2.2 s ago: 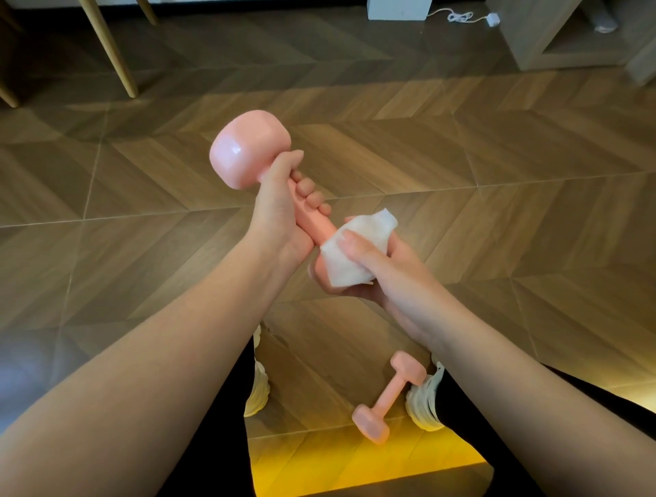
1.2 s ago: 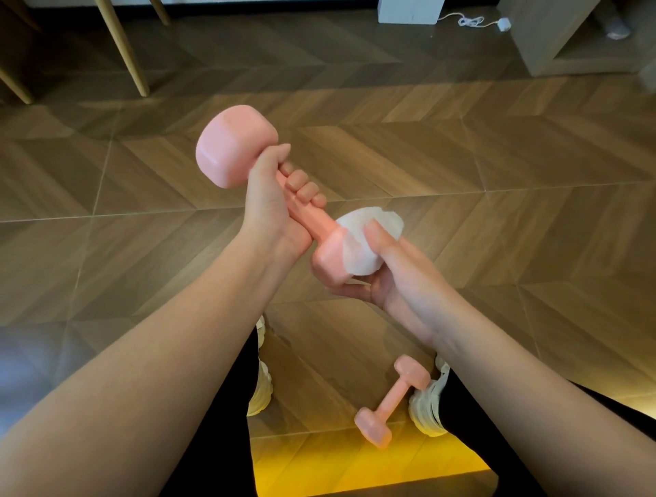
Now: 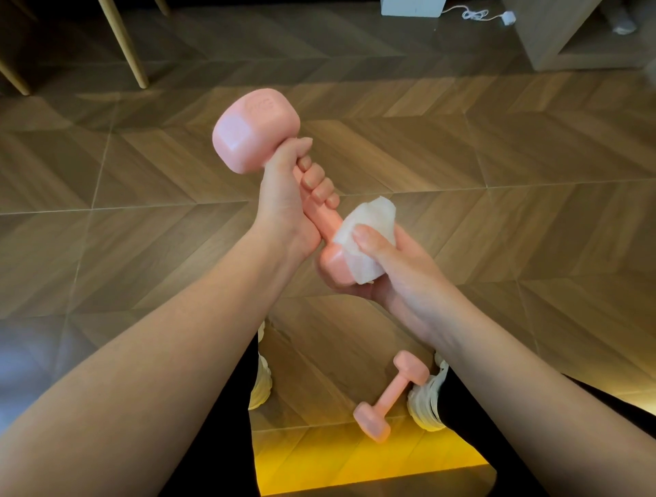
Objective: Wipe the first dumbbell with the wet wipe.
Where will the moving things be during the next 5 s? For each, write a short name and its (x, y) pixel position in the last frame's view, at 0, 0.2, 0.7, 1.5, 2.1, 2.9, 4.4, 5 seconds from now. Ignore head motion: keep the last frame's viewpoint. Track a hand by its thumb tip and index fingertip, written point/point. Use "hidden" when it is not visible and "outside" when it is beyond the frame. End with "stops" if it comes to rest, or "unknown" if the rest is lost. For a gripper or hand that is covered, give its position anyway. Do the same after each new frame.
white wet wipe: (366, 238) (352, 248) (371, 239) (359, 241) (380, 229) (371, 229) (364, 240) (388, 228)
left hand: (313, 144)/(299, 170) (310, 145)/(296, 169) (305, 142)/(292, 166) (303, 143)/(293, 169) (307, 136)/(294, 165) (294, 137)/(285, 164) (309, 141)/(299, 168) (304, 136)/(295, 163)
right hand: (351, 232)/(343, 224) (331, 267)/(348, 216) (355, 230)/(343, 223) (341, 245)/(351, 215) (370, 208)/(349, 222) (366, 211)/(338, 213) (338, 246)/(349, 222) (367, 213)/(347, 218)

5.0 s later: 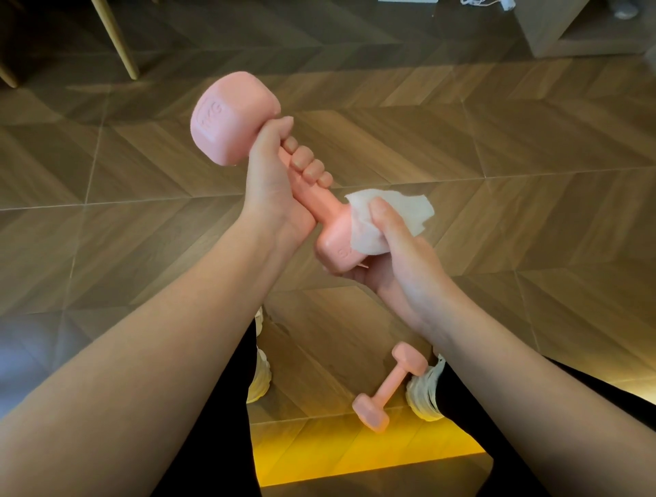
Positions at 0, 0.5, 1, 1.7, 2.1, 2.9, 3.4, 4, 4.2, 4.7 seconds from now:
pink dumbbell: (298, 181) (300, 186) (301, 185) (306, 187) (297, 186) (287, 182) (296, 184) (283, 181) (289, 182) (301, 184)
white wet wipe: (384, 218) (360, 232) (358, 230) (367, 226) (350, 232) (350, 231) (365, 229) (373, 217) (366, 222) (375, 223)
left hand: (297, 125)/(288, 153) (298, 126)/(292, 155) (299, 127)/(291, 157) (307, 128)/(297, 160) (296, 128)/(288, 160) (279, 127)/(273, 152) (293, 125)/(286, 153) (280, 130)/(274, 156) (290, 132)/(280, 157) (305, 131)/(295, 156)
right hand: (363, 203)/(342, 209) (337, 235)/(354, 196) (334, 234)/(335, 216) (348, 213)/(339, 218) (324, 253)/(344, 209) (320, 254)/(337, 208) (347, 225)/(344, 205) (374, 199)/(345, 200) (350, 206)/(332, 211) (363, 199)/(342, 212)

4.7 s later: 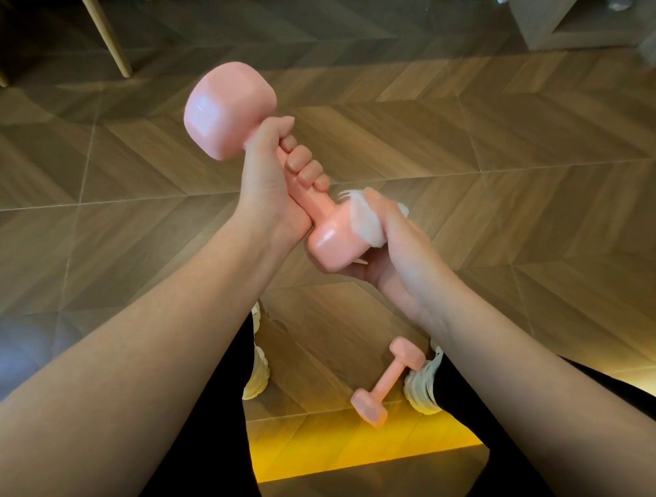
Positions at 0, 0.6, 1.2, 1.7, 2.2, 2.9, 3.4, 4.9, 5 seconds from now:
white wet wipe: (368, 216) (351, 230) (369, 212) (352, 223) (368, 212) (344, 227) (370, 210) (347, 228) (348, 229)
right hand: (356, 192)/(335, 206) (335, 226)/(330, 206) (370, 184)/(321, 208) (336, 231)/(335, 203) (361, 200)/(338, 198) (324, 239)/(346, 194) (355, 206)/(346, 199) (331, 244)/(337, 203) (343, 229)/(336, 203)

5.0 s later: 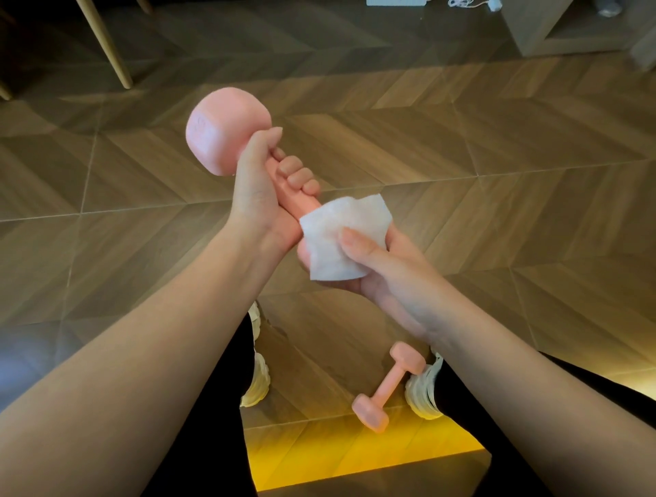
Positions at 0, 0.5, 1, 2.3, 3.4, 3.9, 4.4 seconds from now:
pink dumbbell: (287, 192) (287, 190) (329, 208) (318, 204) (318, 202) (323, 212) (321, 212)
white wet wipe: (343, 236) (356, 230) (358, 253) (351, 253) (345, 252) (341, 260) (344, 260)
left hand: (286, 134)/(278, 160) (291, 130)/(279, 158) (363, 163)/(350, 179) (289, 109)/(350, 183) (317, 113)/(342, 178) (298, 121)/(354, 197) (286, 122)/(351, 166)
right hand: (339, 235)/(332, 211) (342, 222)/(317, 226) (340, 250)/(325, 251) (332, 252)/(313, 252) (327, 246)/(320, 245) (322, 255)/(316, 262) (324, 261)/(312, 266)

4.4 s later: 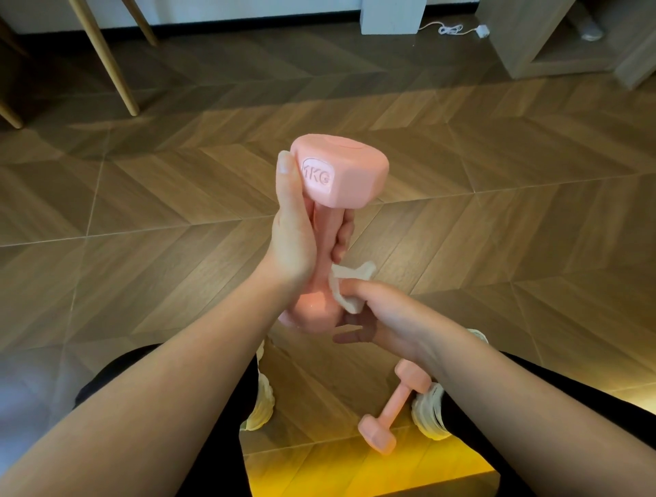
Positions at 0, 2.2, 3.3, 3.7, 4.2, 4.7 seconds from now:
pink dumbbell: (326, 238) (337, 237) (337, 239) (329, 238) (340, 238) (331, 253)
white wet wipe: (348, 282) (360, 275) (359, 275) (354, 277) (361, 279) (384, 251)
left hand: (293, 155)/(354, 193) (308, 148)/(369, 208) (302, 143)/(367, 213) (338, 156)/(358, 215) (341, 153)/(372, 214) (353, 178)/(360, 238)
right hand: (329, 283)/(317, 288) (337, 274)/(323, 276) (338, 268)/(323, 279) (331, 272)/(321, 286) (335, 278)/(325, 284) (370, 249)/(369, 246)

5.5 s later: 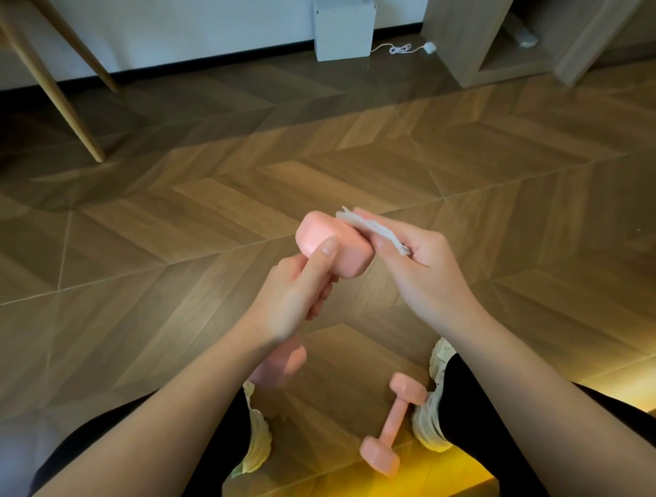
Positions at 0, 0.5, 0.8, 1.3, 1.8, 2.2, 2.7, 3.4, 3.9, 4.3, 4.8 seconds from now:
pink dumbbell: (303, 305) (314, 318) (310, 312) (308, 307) (306, 308) (314, 317) (311, 308) (314, 309) (320, 319) (322, 315) (326, 317)
white wet wipe: (374, 229) (358, 228) (361, 232) (372, 230) (369, 233) (362, 235) (380, 232) (371, 239) (376, 231) (372, 234) (382, 226)
left hand: (334, 238)/(336, 294) (357, 262)/(342, 310) (339, 240)/(348, 285) (337, 249)/(325, 305) (330, 236)/(340, 284) (359, 263)/(345, 313) (344, 252)/(329, 306) (324, 227)/(343, 282) (362, 267)/(336, 317) (346, 238)/(351, 291) (372, 273)/(345, 316)
right hand: (375, 237)/(350, 213) (365, 235)/(332, 223) (368, 241)/(332, 232) (370, 239)/(338, 232) (372, 243)/(338, 230) (367, 244)/(334, 234) (376, 242)/(345, 237) (377, 244)/(344, 231) (377, 238)/(343, 234) (379, 240)/(345, 232) (382, 230)/(349, 229)

